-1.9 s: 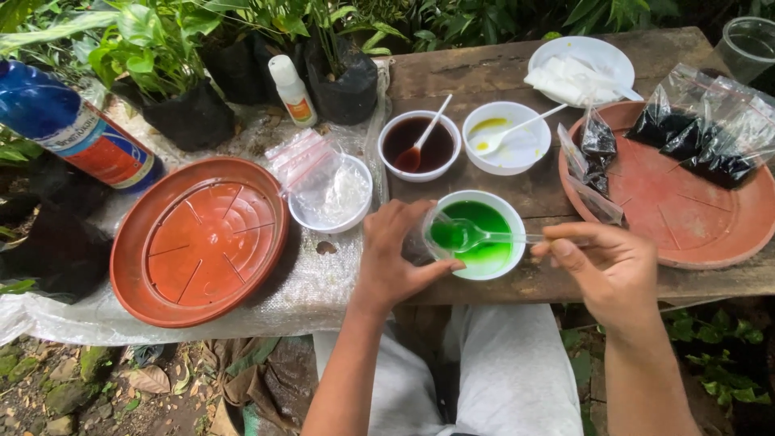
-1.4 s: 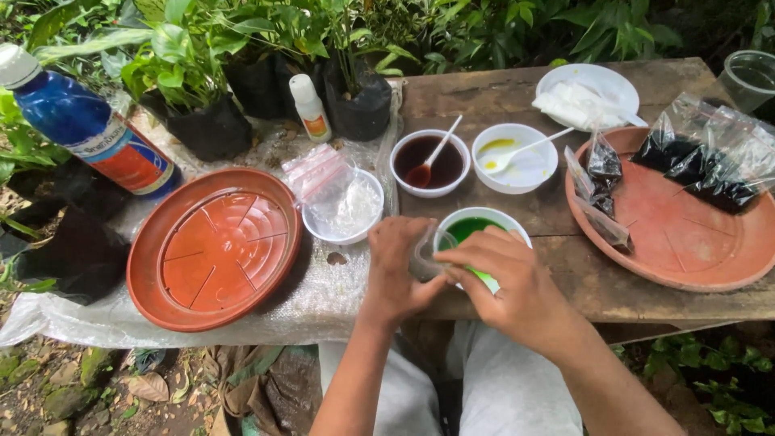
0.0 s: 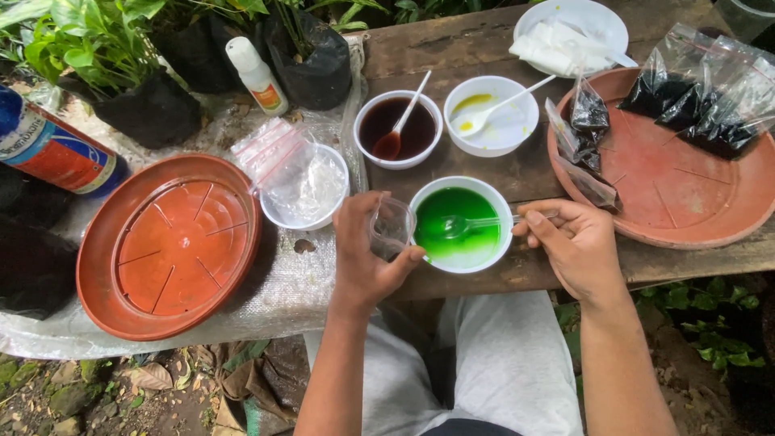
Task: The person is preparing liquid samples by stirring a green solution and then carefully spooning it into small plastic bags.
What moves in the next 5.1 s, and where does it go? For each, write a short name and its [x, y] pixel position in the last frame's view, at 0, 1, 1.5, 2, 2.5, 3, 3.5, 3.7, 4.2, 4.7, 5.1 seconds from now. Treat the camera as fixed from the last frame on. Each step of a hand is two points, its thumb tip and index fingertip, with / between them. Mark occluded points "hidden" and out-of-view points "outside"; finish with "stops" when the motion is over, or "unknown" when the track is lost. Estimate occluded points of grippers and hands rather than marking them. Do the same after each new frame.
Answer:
clear plastic spoon: [494, 222] [489, 207] [496, 208] [511, 213] [466, 239] [416, 245] [509, 206] [499, 217] [499, 225] [495, 212] [497, 211]
small clear plastic bag: [391, 228] [394, 227] [400, 232] [403, 235] [406, 237] [397, 237] stops
left hand: [423, 257]/[389, 197] [427, 257]/[394, 200] [437, 268]/[403, 200] [441, 265]/[407, 203] [445, 267]/[412, 206] [440, 258]/[408, 206] [432, 254]/[399, 203] stops
right hand: [527, 213]/[520, 208] [531, 205]/[523, 199] [540, 205]/[530, 198] [579, 216]/[569, 204] [500, 242]/[491, 230] [418, 250]/[407, 246] [579, 200]/[565, 198] [560, 205]/[545, 207] [546, 219]/[532, 215] [536, 216]/[528, 206] [541, 214]/[530, 207]

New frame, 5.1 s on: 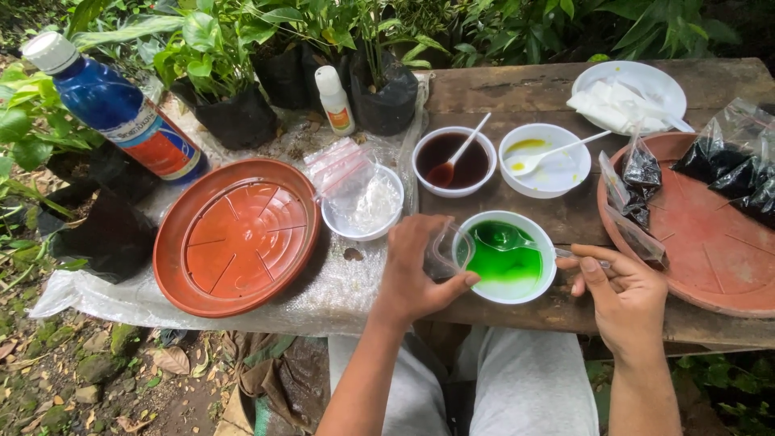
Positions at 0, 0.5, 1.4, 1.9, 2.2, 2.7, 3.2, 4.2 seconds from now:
clear plastic spoon: [540, 247] [540, 253] [542, 248] [525, 265] [489, 269] [556, 240] [532, 269] [539, 243]
right hand: [584, 256]/[573, 248] [591, 258]/[577, 251] [605, 261]/[593, 250] [569, 277]/[556, 264] [509, 282]/[495, 273] [621, 246]/[598, 242] [576, 255]/[561, 257] [589, 244]/[576, 238]

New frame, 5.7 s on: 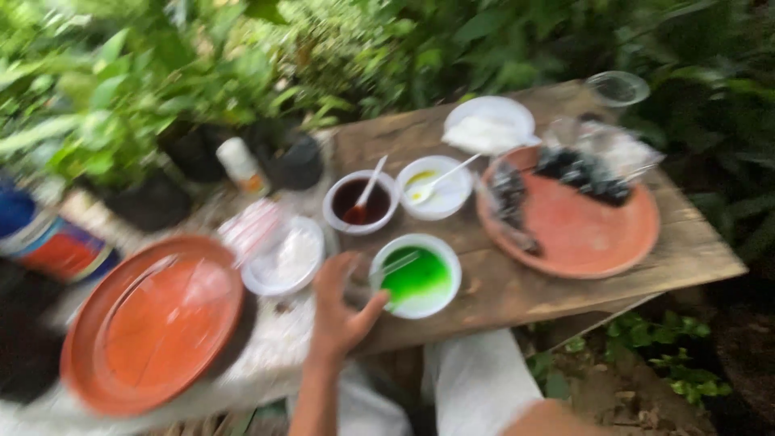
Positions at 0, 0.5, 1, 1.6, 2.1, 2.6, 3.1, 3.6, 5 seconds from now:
clear plastic spoon: [385, 271] [371, 277] [370, 289] [441, 256] [446, 273] [441, 265] [441, 258] [444, 258] [392, 284]
right hand: [480, 259]/[502, 217] [463, 261]/[484, 218] [383, 284]/[387, 248] [479, 240]/[470, 242] [474, 250]/[466, 258] [465, 249]/[463, 254] [466, 248]/[464, 249] [473, 248]/[467, 250] [416, 278]/[409, 278]

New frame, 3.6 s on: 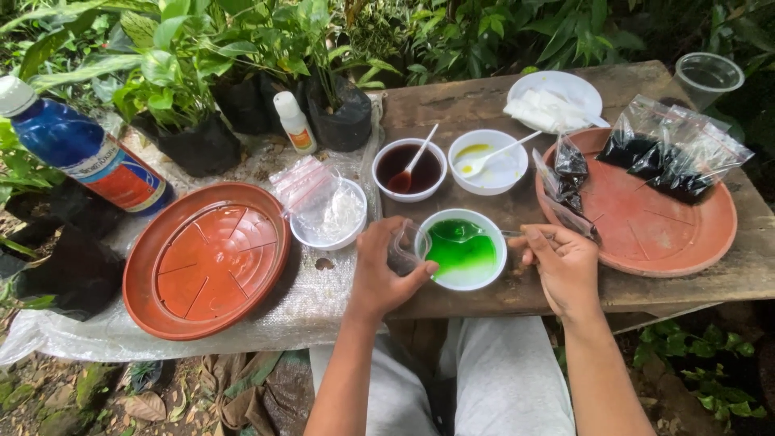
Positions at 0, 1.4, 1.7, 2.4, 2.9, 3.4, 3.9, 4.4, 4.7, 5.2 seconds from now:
clear plastic spoon: [494, 233] [446, 248] [503, 231] [482, 250] [485, 239] [491, 233] [496, 229] [494, 207] [458, 216] [506, 209]
small clear plastic bag: [407, 247] [408, 248] [405, 247] [407, 202] [397, 205] [411, 212] [414, 215] [415, 213] [419, 218] [413, 216]
left hand: [436, 269]/[411, 227] [438, 269]/[410, 228] [435, 264]/[409, 229] [432, 212]/[417, 197] [417, 215]/[405, 202] [437, 229]/[417, 207] [439, 233]/[421, 208] [440, 232]/[418, 207] [443, 234]/[424, 203] [434, 229]/[416, 203]
right hand: [527, 225]/[520, 227] [471, 244]/[465, 243] [543, 218]/[534, 224] [511, 234]/[506, 240] [515, 230]/[513, 232] [519, 227]/[517, 229] [537, 222]/[532, 226] [542, 203]/[538, 207] [473, 216]/[475, 208] [565, 203]/[562, 210]

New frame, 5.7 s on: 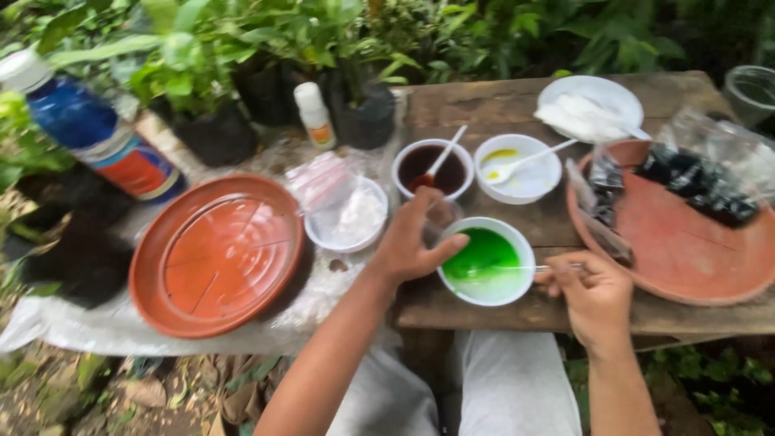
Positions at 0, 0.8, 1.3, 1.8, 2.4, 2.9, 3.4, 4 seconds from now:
clear plastic spoon: [523, 269] [514, 262] [518, 250] [516, 249] [534, 235] [503, 233] [493, 224] [516, 270]
right hand: [552, 255]/[550, 261] [539, 262]/[539, 256] [544, 254]/[547, 248] [547, 253]/[548, 249] [573, 248]/[575, 241] [530, 242]/[532, 234] [531, 230]/[524, 226] [548, 262]/[541, 265]

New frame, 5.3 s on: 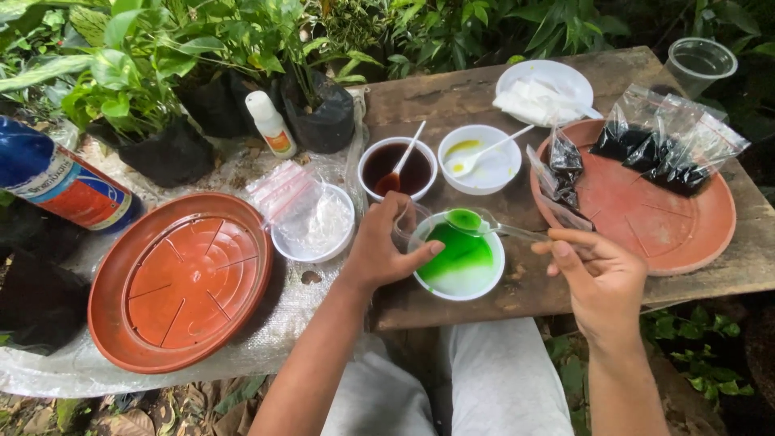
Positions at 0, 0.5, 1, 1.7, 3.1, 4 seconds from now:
clear plastic spoon: [509, 230] [468, 234] [512, 246] [497, 249] [489, 246] [486, 244]
left hand: [441, 245]/[412, 221] [442, 248]/[417, 218] [439, 245]/[415, 216] [433, 236]/[411, 214] stops
right hand: [552, 242]/[549, 234] [497, 253]/[494, 241] [541, 254]/[537, 244] [478, 395]/[483, 362] [512, 247]/[511, 241] [520, 245]/[514, 240]

